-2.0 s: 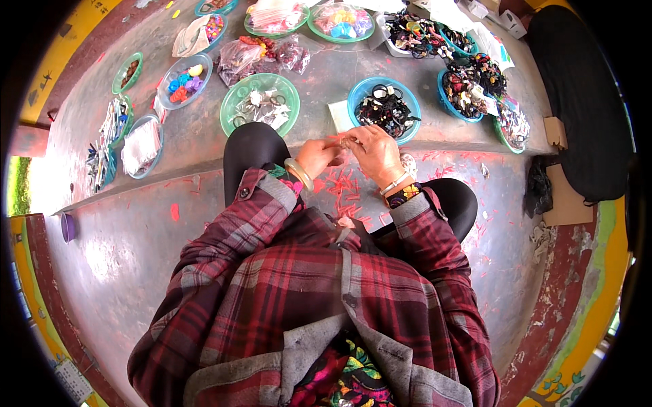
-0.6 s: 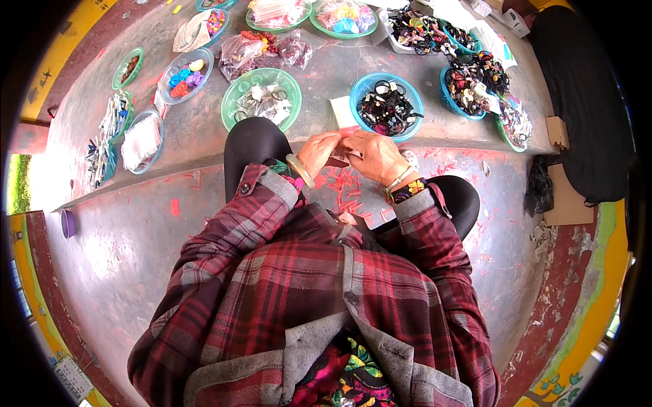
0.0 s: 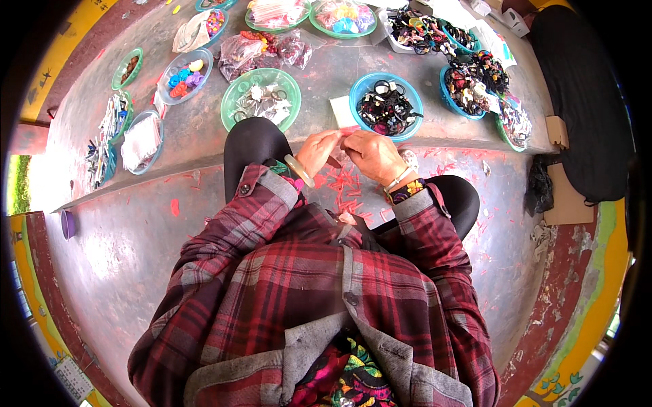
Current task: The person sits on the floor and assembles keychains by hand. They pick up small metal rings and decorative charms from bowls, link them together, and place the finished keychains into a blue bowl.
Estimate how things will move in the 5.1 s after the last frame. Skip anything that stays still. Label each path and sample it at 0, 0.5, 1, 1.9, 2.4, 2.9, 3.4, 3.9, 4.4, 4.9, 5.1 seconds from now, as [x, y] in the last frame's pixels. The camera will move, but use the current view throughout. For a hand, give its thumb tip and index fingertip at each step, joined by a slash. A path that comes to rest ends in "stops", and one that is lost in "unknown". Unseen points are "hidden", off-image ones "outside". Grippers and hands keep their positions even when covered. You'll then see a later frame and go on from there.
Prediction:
left hand: [337, 134]/[349, 135] [346, 146]/[353, 139] [335, 137]/[338, 136] [341, 152]/[343, 150] [340, 154]/[341, 150] [342, 154]/[347, 149] [335, 141]/[340, 137] [331, 138]/[335, 138] [326, 141]/[331, 141] [335, 142]/[341, 140] [332, 140]/[338, 139]
right hand: [353, 149]/[349, 146] [356, 139]/[351, 132] [351, 140]/[350, 142] [360, 145]/[357, 145] [360, 145]/[358, 147] [363, 141]/[362, 142] [348, 150]/[350, 151] [351, 150]/[352, 150] [351, 152]/[352, 150] [352, 147]/[347, 145] [353, 146]/[347, 148]

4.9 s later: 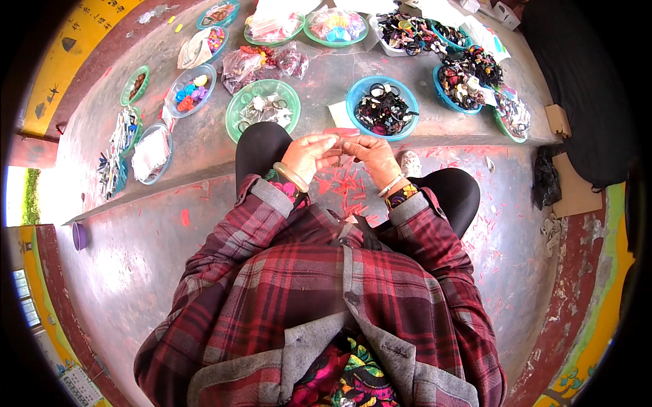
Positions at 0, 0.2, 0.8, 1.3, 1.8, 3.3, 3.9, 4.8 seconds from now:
small clear plastic bag: [339, 143] [339, 143] [338, 142] [337, 154] [339, 159] [338, 162] [343, 151] [341, 158]
left hand: [331, 141]/[337, 139] [328, 140]/[334, 139] [329, 144]/[335, 144] [338, 159]/[345, 157] [340, 165]/[344, 166] [337, 167]/[343, 166] [338, 152]/[343, 152] [340, 161]/[345, 154]
right hand: [347, 145]/[343, 144] [348, 144]/[343, 147] [354, 141]/[352, 136] [343, 156]/[346, 157] [344, 163]/[347, 160] [343, 163]/[346, 159] [356, 145]/[353, 143] [347, 157]/[351, 157]

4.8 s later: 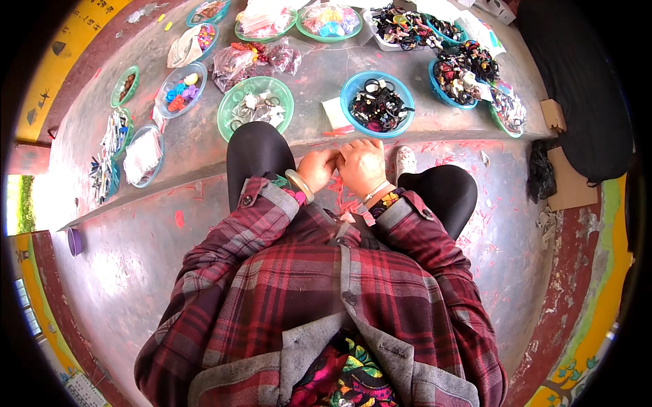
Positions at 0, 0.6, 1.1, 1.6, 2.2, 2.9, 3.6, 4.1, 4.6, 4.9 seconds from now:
small clear plastic bag: [337, 157] [322, 138] [318, 135] [316, 137] [316, 138] [317, 137] [318, 137] [318, 138] stops
left hand: [336, 160]/[341, 152] [315, 135]/[321, 134] [309, 134]/[315, 131] [311, 134]/[316, 131] [311, 133]/[317, 132] [312, 134]/[318, 134] [314, 134]/[320, 134] [314, 135]/[320, 134] [314, 134]/[320, 134] [309, 133]/[314, 132]
right hand: [344, 156]/[348, 156] [370, 139]/[368, 140] [359, 157]/[361, 158] [352, 170]/[348, 149] [358, 169]/[343, 151] [362, 141]/[350, 138] [371, 130]/[355, 132] [360, 133]/[347, 138] [347, 180]/[344, 174] [336, 172]/[334, 167]

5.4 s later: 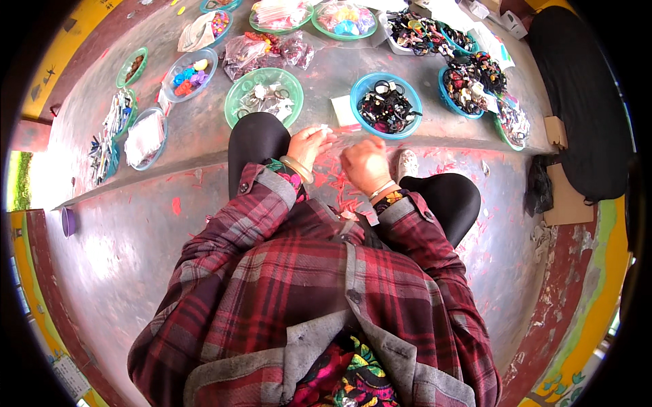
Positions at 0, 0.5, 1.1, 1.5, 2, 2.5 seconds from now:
small clear plastic bag: [326, 132] [343, 142] [345, 144] [346, 145] [346, 140] [347, 146]
left hand: [323, 130]/[329, 130] [333, 136]/[340, 136] [335, 138]/[342, 135] [331, 135]/[341, 133] [334, 138]/[337, 134] [342, 143]/[343, 141]
right hand: [348, 158]/[352, 159] [355, 142]/[353, 139] [359, 142]/[355, 136] [362, 141]/[358, 140] [364, 137]/[358, 132] [352, 146]/[349, 144]

